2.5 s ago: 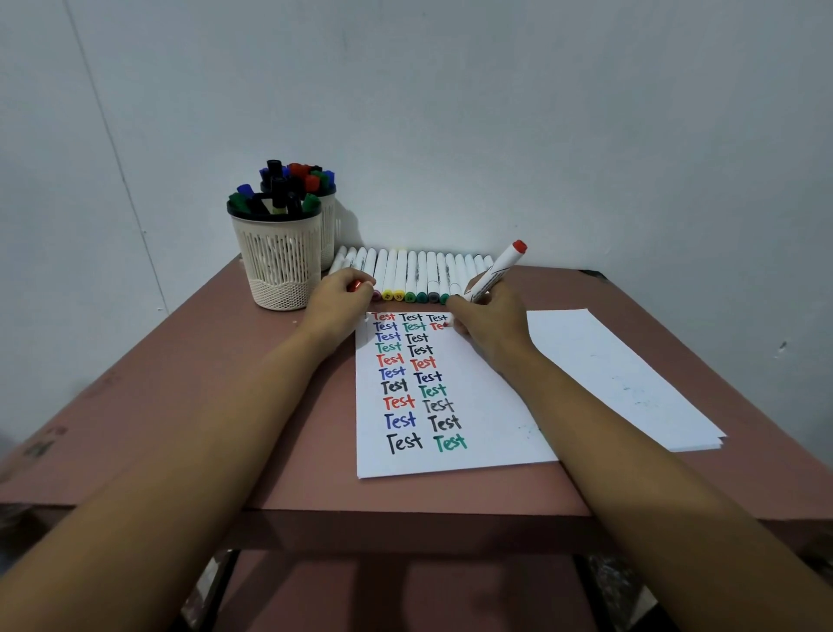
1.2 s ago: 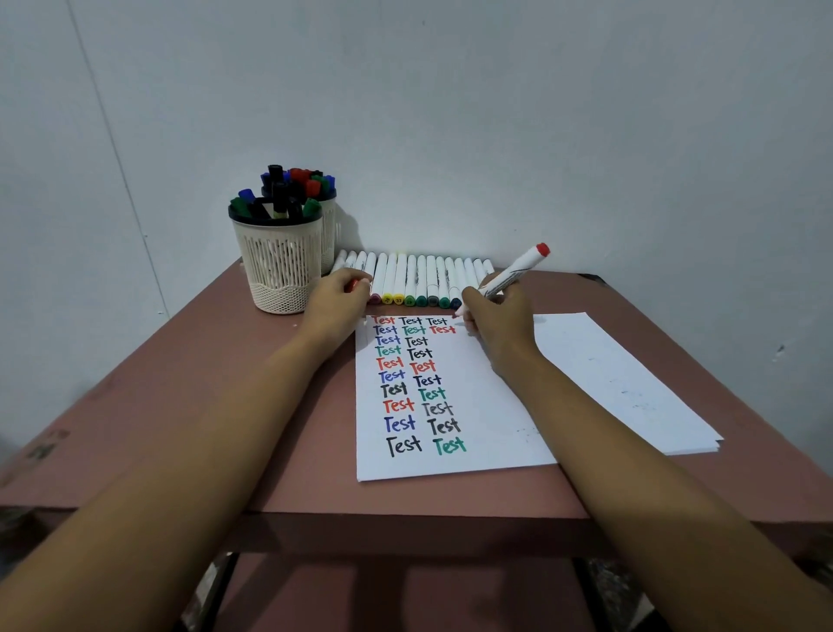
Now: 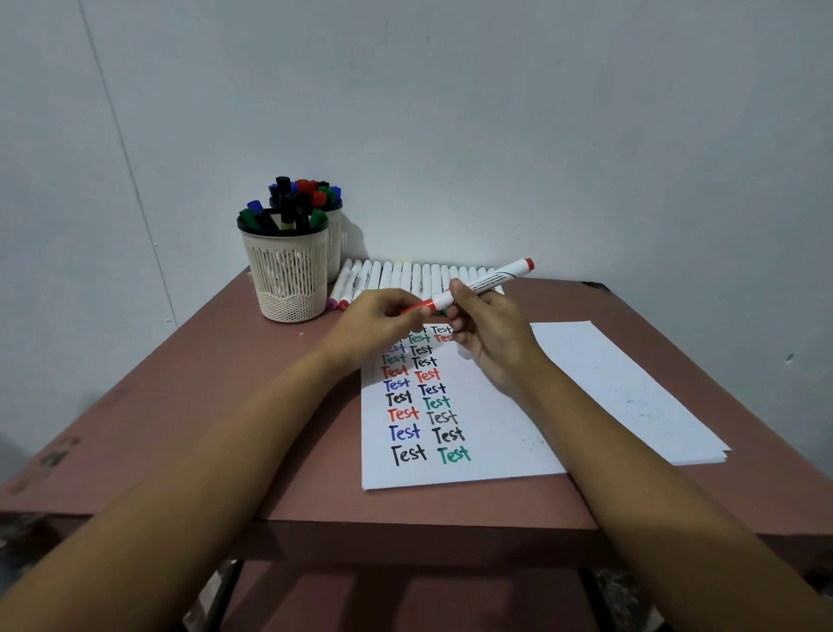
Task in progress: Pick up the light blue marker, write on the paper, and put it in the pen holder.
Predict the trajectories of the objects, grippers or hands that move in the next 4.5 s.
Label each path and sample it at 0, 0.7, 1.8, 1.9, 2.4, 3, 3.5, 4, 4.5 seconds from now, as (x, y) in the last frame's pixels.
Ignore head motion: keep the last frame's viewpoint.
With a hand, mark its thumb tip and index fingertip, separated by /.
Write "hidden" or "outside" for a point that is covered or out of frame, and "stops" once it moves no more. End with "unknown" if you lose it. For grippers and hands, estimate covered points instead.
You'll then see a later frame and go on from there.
red marker: (478, 287) (450, 278) (264, 169) (272, 188) (246, 214) stops
white marker with purple ends: (498, 279) (498, 279) (498, 279) (498, 279) (498, 279) (498, 279) (498, 279) (509, 271) (447, 301)
left hand: (428, 305)/(430, 313) (414, 279)/(415, 278) (262, 134)/(264, 104) (271, 163)/(270, 142) (303, 169)/(315, 155) (386, 317)/(386, 319) (384, 316)/(387, 313) (383, 315)/(388, 308) (414, 321)/(418, 292)
right hand: (452, 281)/(449, 303) (460, 273)/(455, 282) (458, 325)/(455, 330) (458, 324)/(455, 329) (458, 325)/(454, 326) (460, 322)/(457, 327) (512, 297)/(505, 301) (537, 278)/(540, 283) (488, 294)/(490, 300)

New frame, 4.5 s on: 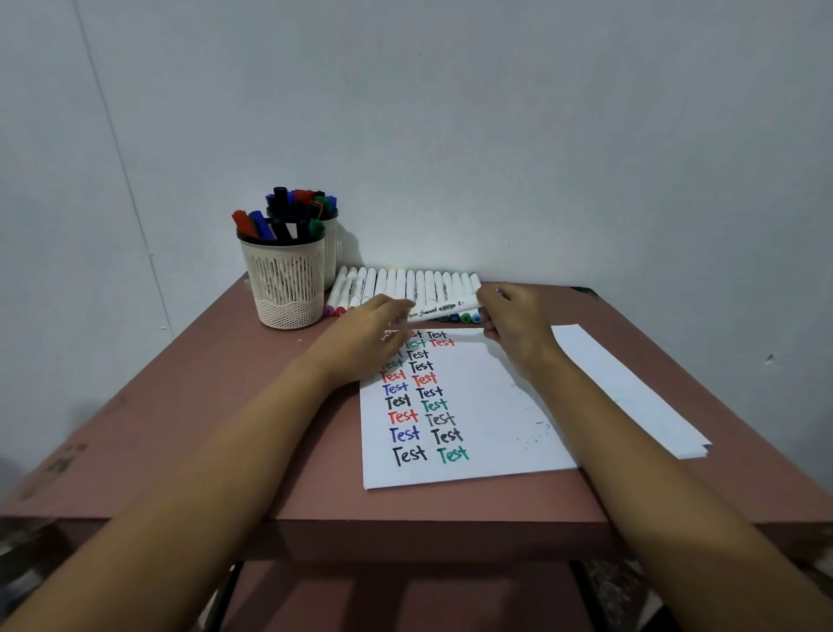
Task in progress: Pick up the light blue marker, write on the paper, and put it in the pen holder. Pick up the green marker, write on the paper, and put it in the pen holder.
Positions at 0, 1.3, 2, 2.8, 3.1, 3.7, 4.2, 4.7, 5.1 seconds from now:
white marker with purple ends: (445, 309) (509, 287) (495, 300) (488, 301) (491, 300) (496, 297) (499, 297) stops
left hand: (410, 326)/(413, 298) (407, 295)/(405, 285) (353, 300)/(364, 302) (355, 300)/(366, 303) (356, 303)/(368, 304) stops
right hand: (481, 300)/(483, 306) (476, 280)/(476, 282) (451, 323)/(457, 323) (446, 322)/(455, 322) (449, 321)/(460, 319) (453, 319)/(462, 318) (455, 318)/(466, 319) (459, 314)/(472, 314) (461, 314)/(473, 315)

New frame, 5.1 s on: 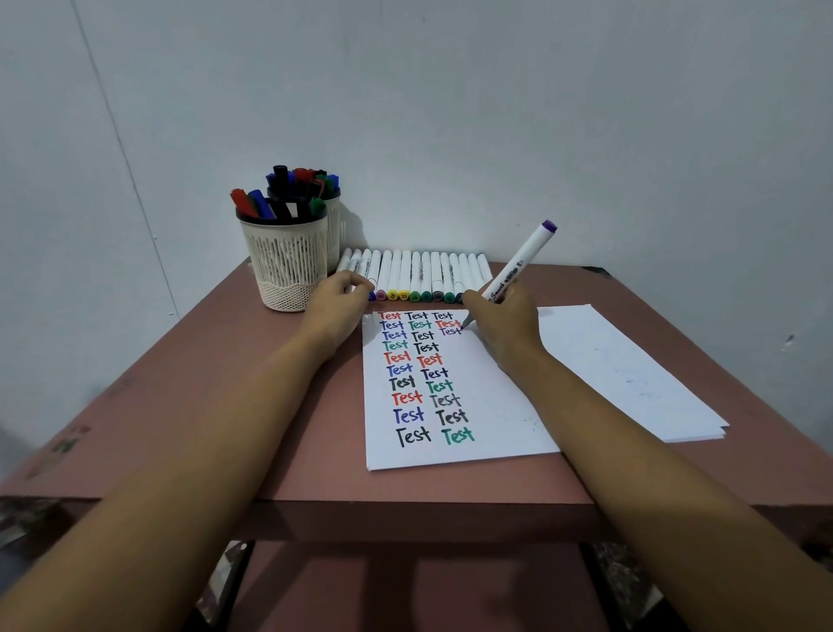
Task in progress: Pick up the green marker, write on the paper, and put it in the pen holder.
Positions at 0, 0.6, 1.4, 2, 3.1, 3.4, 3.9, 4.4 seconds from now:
white marker with purple ends: (510, 271) (510, 269) (485, 272) (467, 267) (258, 134) (281, 196) (302, 190) (302, 190)
left hand: (363, 287)/(375, 289) (418, 299)/(432, 257) (432, 298)/(434, 308) (417, 273)/(418, 275) (237, 66)/(240, 53) (267, 171)/(281, 167) (367, 205)/(379, 192) (390, 303)/(392, 304)
right hand: (467, 294)/(479, 294) (467, 271)/(464, 274) (451, 274)/(446, 291) (465, 254)/(454, 271) (468, 315)/(466, 315) (468, 315)/(467, 315) (469, 315)/(467, 313) (473, 303)/(474, 314)

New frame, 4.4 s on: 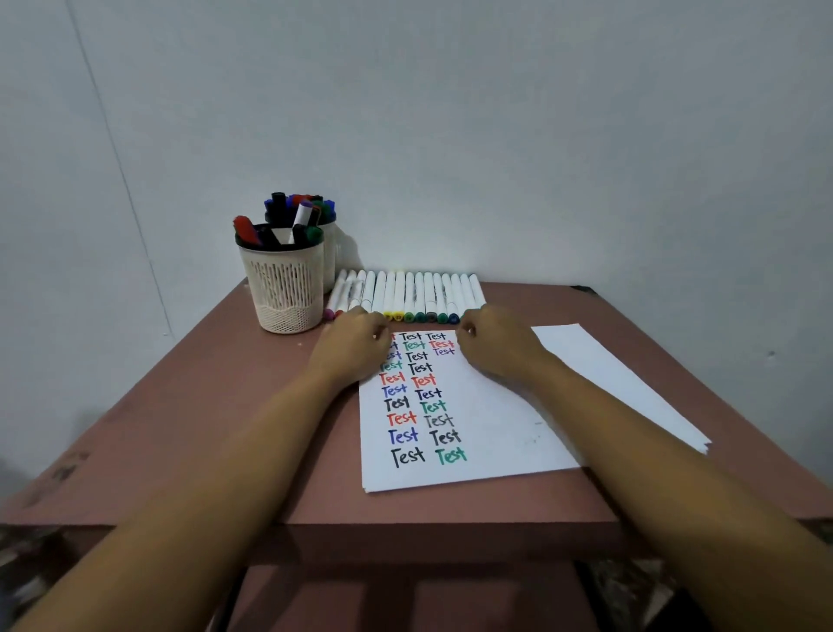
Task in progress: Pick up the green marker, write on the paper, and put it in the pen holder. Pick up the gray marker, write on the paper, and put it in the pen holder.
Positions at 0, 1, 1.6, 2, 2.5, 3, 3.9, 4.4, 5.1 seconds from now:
white marker with black ends: (478, 291) (495, 271) (466, 321) (478, 314) (473, 312) (471, 311) (518, 304) (489, 307) (487, 309)
left hand: (384, 324)/(387, 324) (383, 318)/(388, 308) (421, 334)/(421, 311) (431, 331)/(425, 328) (436, 326)/(420, 328) (434, 325)/(419, 334) (365, 301)/(375, 297) stops
right hand: (465, 323)/(466, 334) (524, 276)/(519, 288) (514, 285)/(510, 319) (446, 304)/(447, 323) (448, 299)/(451, 318) (447, 298)/(447, 317) (464, 318)/(472, 313) (448, 332)/(455, 332) (444, 333)/(453, 332)

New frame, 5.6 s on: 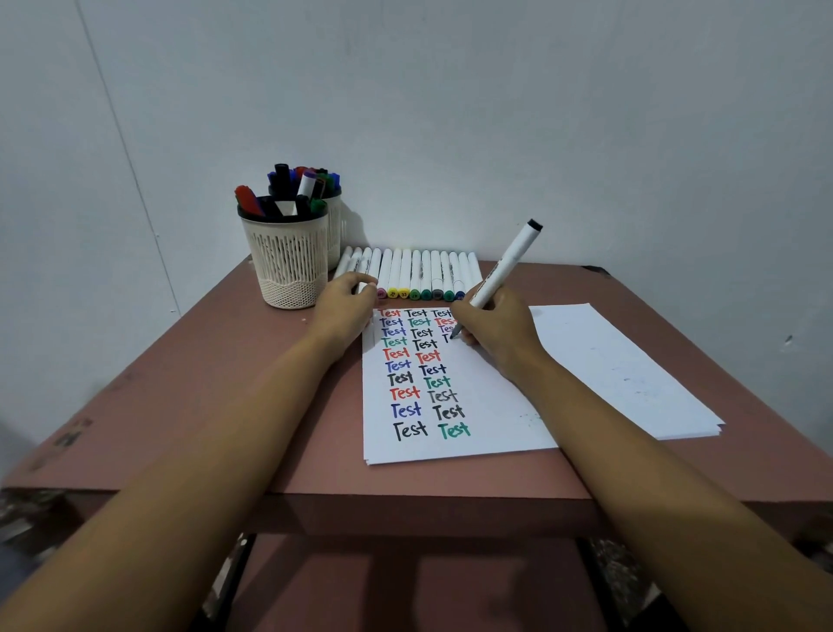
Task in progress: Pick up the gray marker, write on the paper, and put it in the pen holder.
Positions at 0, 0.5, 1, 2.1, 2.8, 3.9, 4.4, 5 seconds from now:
white marker with black ends: (500, 275) (503, 274) (505, 272) (512, 272) (517, 274) (492, 278) (493, 272) (408, 262)
left hand: (367, 284)/(377, 281) (369, 283)/(380, 280) (369, 283)/(379, 280) (373, 285)/(383, 280) (419, 302)/(427, 262) (440, 298)/(449, 297) (445, 293)/(453, 299) (372, 232)/(370, 237)
right hand: (453, 307)/(464, 306) (456, 305)/(468, 307) (460, 306)/(471, 307) (468, 302)/(477, 304) (471, 276)/(464, 281) (456, 277)/(452, 290) (457, 272)/(454, 286) (496, 288)/(484, 304)

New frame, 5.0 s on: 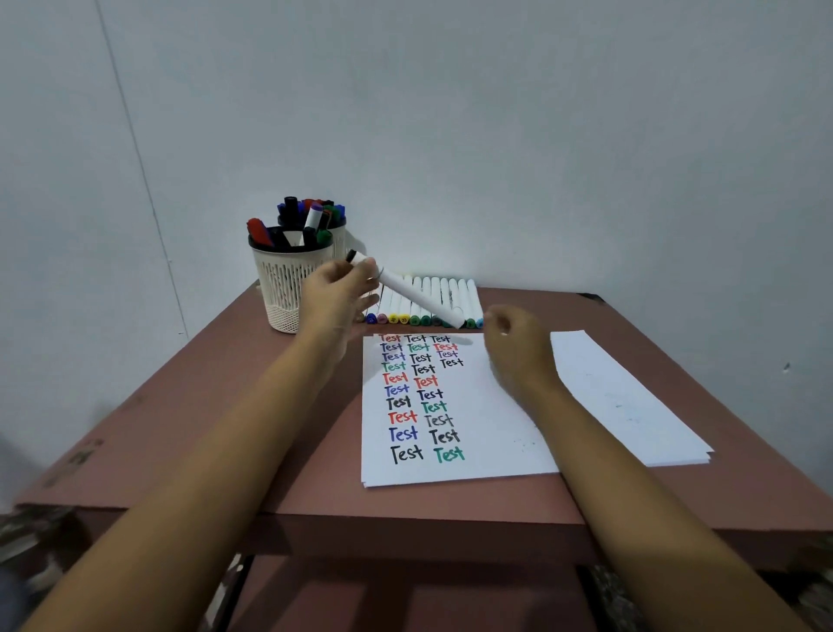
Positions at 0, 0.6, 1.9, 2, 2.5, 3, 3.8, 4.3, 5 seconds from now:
white marker with black ends: (407, 291) (285, 141) (297, 224) stops
white marker with light blue ends: (475, 301) (475, 301) (475, 301) (475, 301) (475, 301) (482, 292) (459, 312) (475, 309) (515, 307)
left hand: (374, 263)/(372, 267) (261, 90)/(264, 92) (387, 322)/(389, 317) (384, 329)/(388, 325) (383, 327)/(385, 325) (384, 325)/(388, 318) (416, 330)/(411, 323) (442, 336)/(438, 323) (375, 308)/(381, 300)
right hand: (492, 316)/(480, 331) (458, 343)/(456, 337) (459, 345)/(457, 341) (458, 345)/(456, 341) (491, 309)/(492, 318) (507, 305)/(507, 305) (492, 309)/(487, 297) (453, 313)/(447, 326) (472, 325)/(489, 314)

